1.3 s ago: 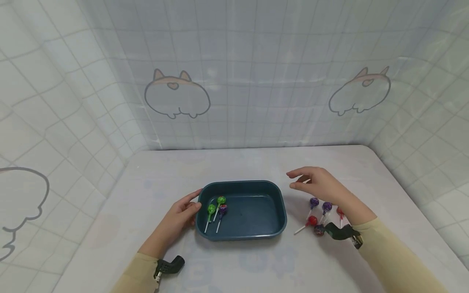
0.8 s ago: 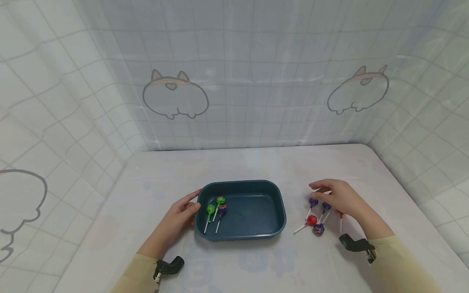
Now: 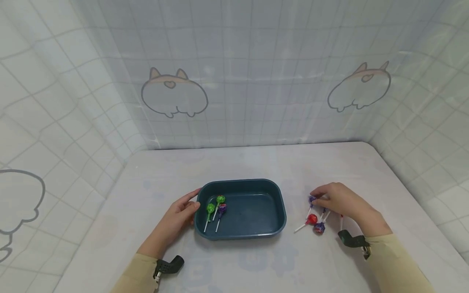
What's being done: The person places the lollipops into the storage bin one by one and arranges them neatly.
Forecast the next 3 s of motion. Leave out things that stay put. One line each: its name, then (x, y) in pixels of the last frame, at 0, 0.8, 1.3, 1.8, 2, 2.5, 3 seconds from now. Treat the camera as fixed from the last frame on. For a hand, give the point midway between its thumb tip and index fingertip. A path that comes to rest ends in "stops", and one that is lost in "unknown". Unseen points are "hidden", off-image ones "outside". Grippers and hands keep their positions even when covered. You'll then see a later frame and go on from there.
purple lollipop: (311, 201) (309, 186) (304, 185) (289, 176) (279, 175) (255, 176) (237, 188)
right hand: (308, 203) (303, 185) (297, 184) (283, 176) (274, 175) (249, 175) (229, 188)

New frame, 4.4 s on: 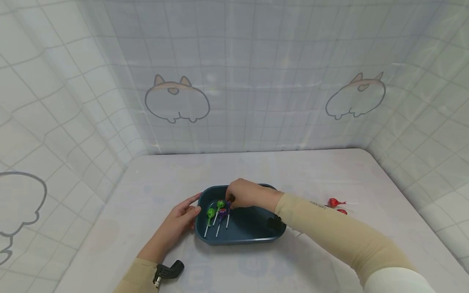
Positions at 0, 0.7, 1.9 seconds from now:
right hand: (222, 207) (220, 210) (225, 190)

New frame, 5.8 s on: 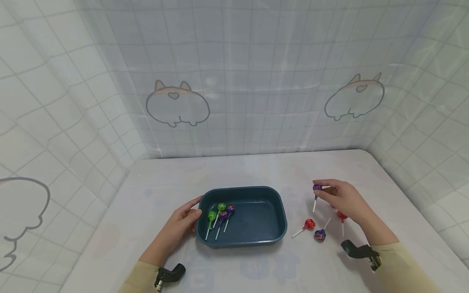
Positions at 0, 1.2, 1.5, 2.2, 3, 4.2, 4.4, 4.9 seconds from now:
purple lollipop: (317, 190) (281, 181) (269, 185) (246, 196) (232, 200) (234, 216) stops
right hand: (309, 189) (273, 181) (262, 185) (238, 197) (225, 202) (227, 219) stops

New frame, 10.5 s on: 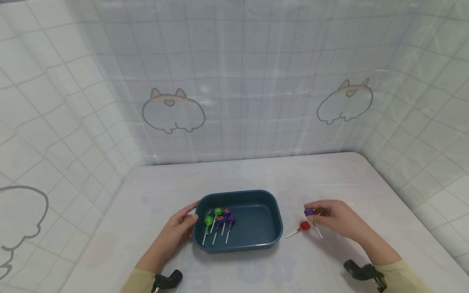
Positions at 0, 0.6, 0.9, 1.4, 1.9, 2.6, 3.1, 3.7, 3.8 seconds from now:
purple lollipop: (310, 215) (300, 204) (288, 200) (268, 199) (251, 204) (240, 213) (238, 214) stops
right hand: (301, 216) (292, 206) (281, 201) (259, 200) (243, 205) (232, 215) stops

